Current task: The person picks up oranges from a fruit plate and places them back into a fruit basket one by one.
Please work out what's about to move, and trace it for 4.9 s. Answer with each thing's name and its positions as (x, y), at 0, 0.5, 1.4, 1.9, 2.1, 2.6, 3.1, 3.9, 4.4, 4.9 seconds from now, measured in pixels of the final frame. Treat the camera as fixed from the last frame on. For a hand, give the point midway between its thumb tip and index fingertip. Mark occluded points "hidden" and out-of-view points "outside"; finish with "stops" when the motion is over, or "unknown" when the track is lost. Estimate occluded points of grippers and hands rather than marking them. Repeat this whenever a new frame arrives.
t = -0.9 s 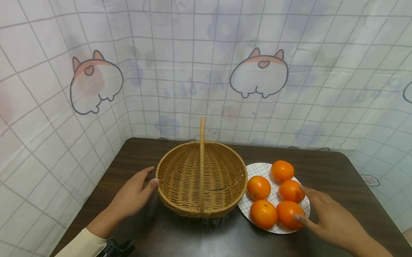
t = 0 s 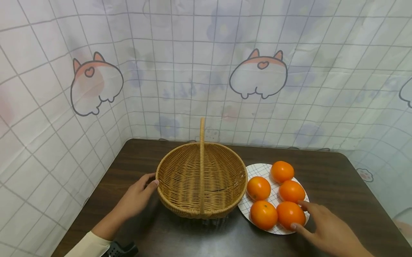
orange: (291, 216) (291, 215) (292, 215) (294, 208) (294, 205) (291, 196) (285, 188) (276, 182) (269, 179) (262, 178)
right hand: (290, 211) (289, 213) (288, 212) (291, 206) (291, 203) (288, 193) (282, 186) (274, 181) (268, 178) (262, 175)

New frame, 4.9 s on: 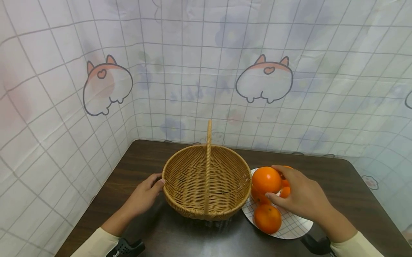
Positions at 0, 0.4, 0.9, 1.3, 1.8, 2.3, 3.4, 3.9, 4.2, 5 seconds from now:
orange: (267, 181) (262, 180) (257, 179) (252, 176) (247, 176) (246, 177) (200, 185) stops
right hand: (266, 178) (261, 178) (258, 177) (254, 175) (249, 174) (247, 174) (255, 179) (264, 183) (270, 185) (285, 188)

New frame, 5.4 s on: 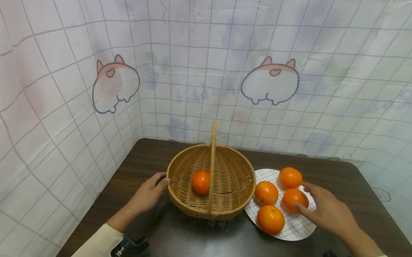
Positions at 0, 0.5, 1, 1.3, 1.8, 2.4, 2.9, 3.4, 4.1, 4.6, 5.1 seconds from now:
orange: (295, 201) (295, 201) (295, 201) (295, 201) (295, 201) (296, 197) (295, 193) (291, 188) (286, 181) (283, 178) (279, 176)
right hand: (292, 192) (293, 194) (293, 198) (293, 199) (292, 200) (291, 195) (290, 190) (287, 185) (283, 179) (280, 175) (276, 173)

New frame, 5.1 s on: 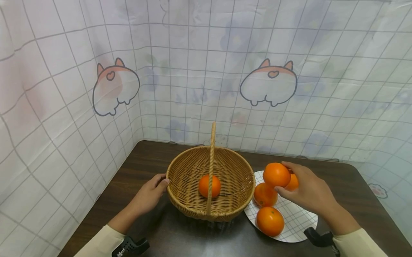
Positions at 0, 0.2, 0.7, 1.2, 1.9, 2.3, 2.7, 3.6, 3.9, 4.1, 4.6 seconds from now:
orange: (277, 176) (276, 174) (271, 172) (263, 171) (254, 172) (243, 175) (223, 194) stops
right hand: (275, 174) (273, 173) (269, 171) (262, 169) (253, 171) (250, 172) (252, 173) (264, 182) (266, 186) stops

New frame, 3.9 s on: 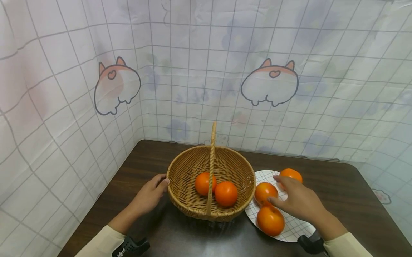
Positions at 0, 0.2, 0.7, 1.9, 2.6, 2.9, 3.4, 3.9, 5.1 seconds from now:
orange: (266, 194) (266, 194) (266, 194) (266, 194) (268, 187) (268, 183) (268, 176) (268, 171) (259, 165)
right hand: (267, 185) (268, 187) (266, 188) (263, 189) (264, 183) (265, 178) (266, 172) (266, 167) (256, 162)

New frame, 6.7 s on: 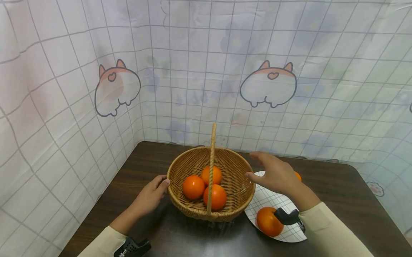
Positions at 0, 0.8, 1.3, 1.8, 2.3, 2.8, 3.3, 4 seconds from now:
right hand: (246, 163) (263, 169) (275, 171) (280, 172) (284, 175) stops

